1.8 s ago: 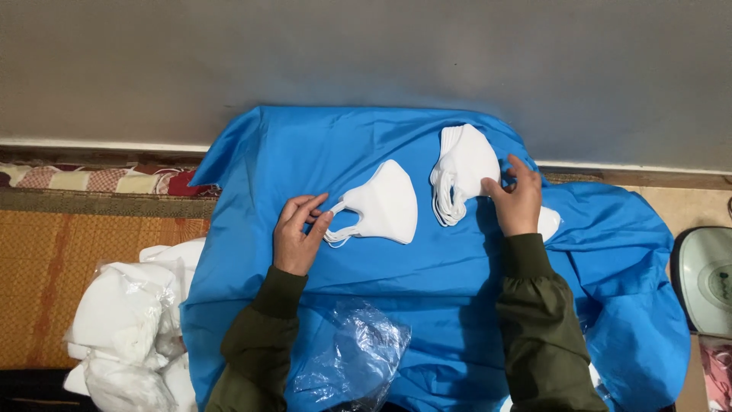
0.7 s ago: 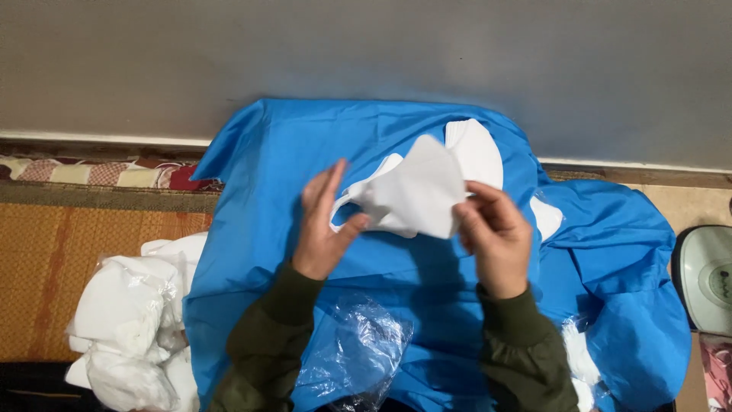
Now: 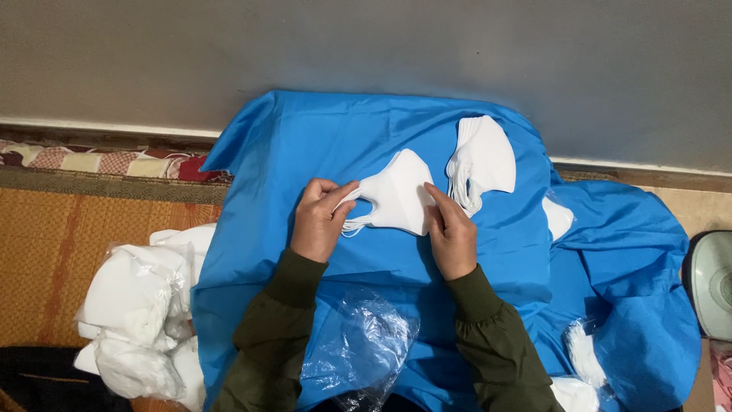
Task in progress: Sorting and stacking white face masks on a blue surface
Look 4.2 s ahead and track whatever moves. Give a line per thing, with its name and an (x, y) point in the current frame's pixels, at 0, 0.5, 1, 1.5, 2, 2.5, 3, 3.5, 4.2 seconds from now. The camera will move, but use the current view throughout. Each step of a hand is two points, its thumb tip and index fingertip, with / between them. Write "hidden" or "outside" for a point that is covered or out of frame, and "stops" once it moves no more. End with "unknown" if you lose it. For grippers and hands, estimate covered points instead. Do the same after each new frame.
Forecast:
white face mask: (487, 156) (487, 156) (487, 156) (487, 156) (489, 153) (500, 155) (422, 193) (398, 193) (396, 196)
left hand: (351, 203)/(355, 183) (346, 204)/(355, 189) (352, 204)/(342, 181) (337, 193)/(339, 178) (335, 192)/(339, 179) (336, 192)/(339, 178) (367, 208)/(362, 168) (347, 203)/(356, 183) (344, 208)/(354, 189)
right hand: (433, 207)/(430, 181) (430, 210)/(413, 192) (444, 217)/(441, 192) (496, 176)/(529, 150) (494, 176)/(519, 154) (529, 171)/(531, 165) (459, 212)/(469, 183) (433, 209)/(436, 187) (427, 212)/(417, 194)

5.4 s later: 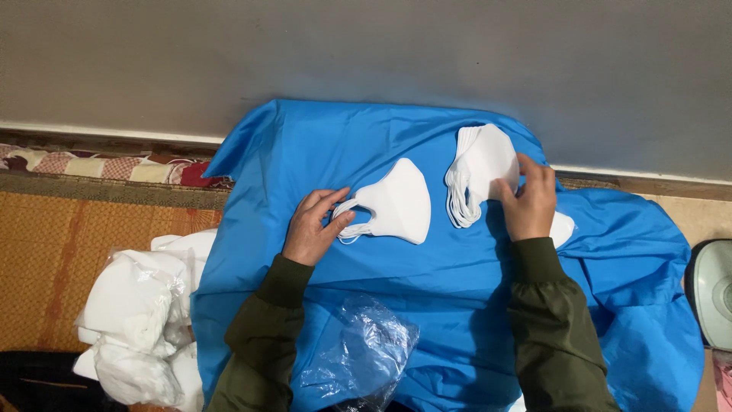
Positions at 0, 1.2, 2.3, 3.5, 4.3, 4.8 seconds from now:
white face mask: (489, 162) (402, 199) (398, 200) (398, 200) (398, 200) hidden
white face mask: hidden (488, 164) (488, 164) (486, 161) (417, 199) (395, 201)
left hand: (351, 212)/(347, 189) (352, 204)/(355, 186) (353, 211)/(342, 184) (342, 202)/(336, 185) (357, 203)/(354, 171) (348, 210)/(353, 188)
right hand: (501, 179)/(522, 156) (439, 209)/(440, 184) (466, 213)/(467, 189) (508, 178)/(518, 158) (450, 216)/(463, 184) (433, 215)/(432, 193)

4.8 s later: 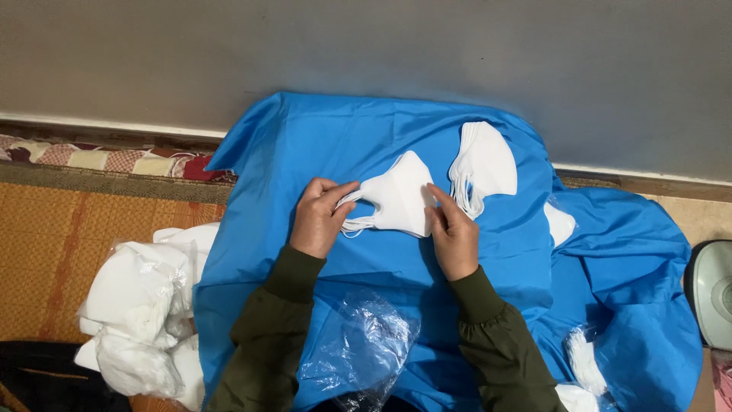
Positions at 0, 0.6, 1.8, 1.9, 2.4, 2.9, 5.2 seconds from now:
white face mask: (399, 195) (403, 196) (413, 185) (413, 185) (413, 185) hidden hidden
white face mask: (489, 160) (489, 160) (491, 158) (495, 161) (434, 197) (410, 196) (400, 195)
left hand: (351, 205)/(355, 183) (351, 207)/(354, 186) (348, 200)/(341, 176) (348, 200)/(341, 175) (390, 226)/(362, 158) (354, 198)/(357, 175) (356, 211)/(353, 186)
right hand: (435, 211)/(434, 189) (426, 214)/(421, 191) (505, 168)/(521, 157) (517, 168)/(523, 167) (472, 210)/(473, 190) (438, 209)/(449, 178) outside

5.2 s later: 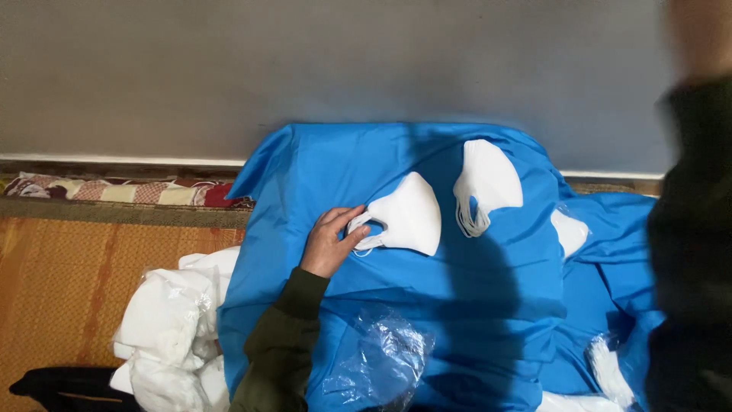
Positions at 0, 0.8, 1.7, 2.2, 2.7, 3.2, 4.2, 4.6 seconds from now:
white face mask: (492, 176) (487, 172) (482, 192) (419, 211) (409, 213) (408, 213) (411, 221) (411, 221)
left hand: (366, 231)/(363, 207) (364, 230)/(361, 208) (381, 226)/(361, 180) (363, 215)/(366, 195) (360, 225)/(362, 203) (359, 226)/(361, 209) (361, 217)/(351, 199) (361, 217)/(353, 200)
right hand: (665, 8)/(655, 4) (493, 180)/(516, 156) (508, 207)/(516, 187) (449, 219)/(459, 191) (434, 221)/(429, 202) (435, 225)/(426, 209) (496, 192)/(515, 168) (497, 192)/(519, 167)

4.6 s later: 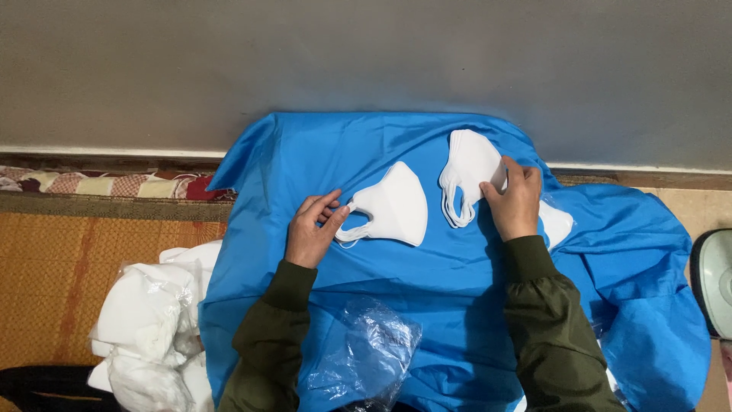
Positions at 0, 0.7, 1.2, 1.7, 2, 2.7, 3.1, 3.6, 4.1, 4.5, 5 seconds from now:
white face mask: (475, 162) (442, 178) (407, 197) (394, 204) (393, 207) (397, 205) (397, 205) (397, 205) (397, 205) (397, 205) hidden
white face mask: hidden hidden (474, 164) (474, 164) (474, 164) (474, 164) (474, 164) (471, 162) (481, 175) (421, 202) (402, 204)
left hand: (348, 209)/(339, 192) (373, 215)/(356, 170) (351, 206)/(354, 186) (349, 218)/(353, 194) (347, 217)/(356, 198) (350, 215)/(334, 183) (349, 213)/(336, 185) (348, 212)/(337, 186) (350, 209)/(335, 181) (371, 215)/(365, 181) (352, 209)/(356, 190)
right hand: (485, 183)/(507, 159) (478, 197)/(486, 177) (438, 212)/(450, 184) (427, 218)/(423, 194) (425, 221)/(415, 200) (482, 193)/(487, 170) (480, 181)/(512, 149) (479, 183)/(503, 156) (513, 186)/(515, 177) (453, 220)/(457, 190) (434, 215)/(441, 188)

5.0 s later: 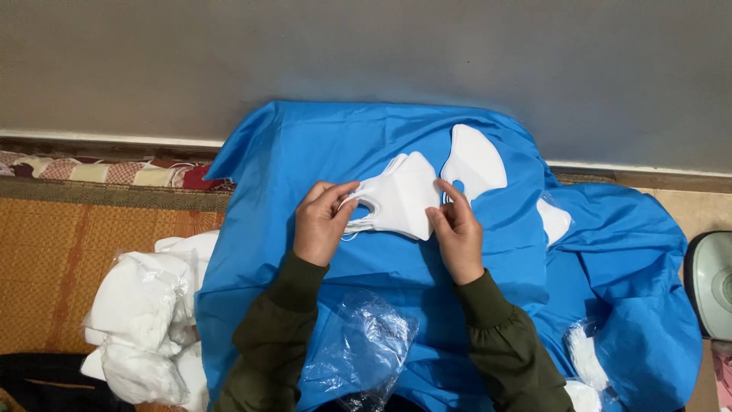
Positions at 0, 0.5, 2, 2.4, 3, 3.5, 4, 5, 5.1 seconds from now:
white face mask: (477, 160) (477, 160) (475, 156) (474, 158) (430, 182) (408, 196) (400, 198) stops
left hand: (353, 201)/(357, 182) (347, 211)/(351, 187) (344, 199)/(339, 182) (343, 200)/(338, 183) (379, 219)/(356, 164) (353, 200)/(356, 177) (356, 213)/(355, 184) (350, 203)/(340, 179) (349, 202)/(340, 179)
right hand: (435, 209)/(443, 182) (422, 210)/(416, 187) (486, 180)/(509, 150) (497, 171)/(504, 158) (465, 194)/(469, 172) (439, 209)/(448, 182) (426, 208)/(421, 191) (489, 182)/(496, 164) (495, 176)/(504, 157)

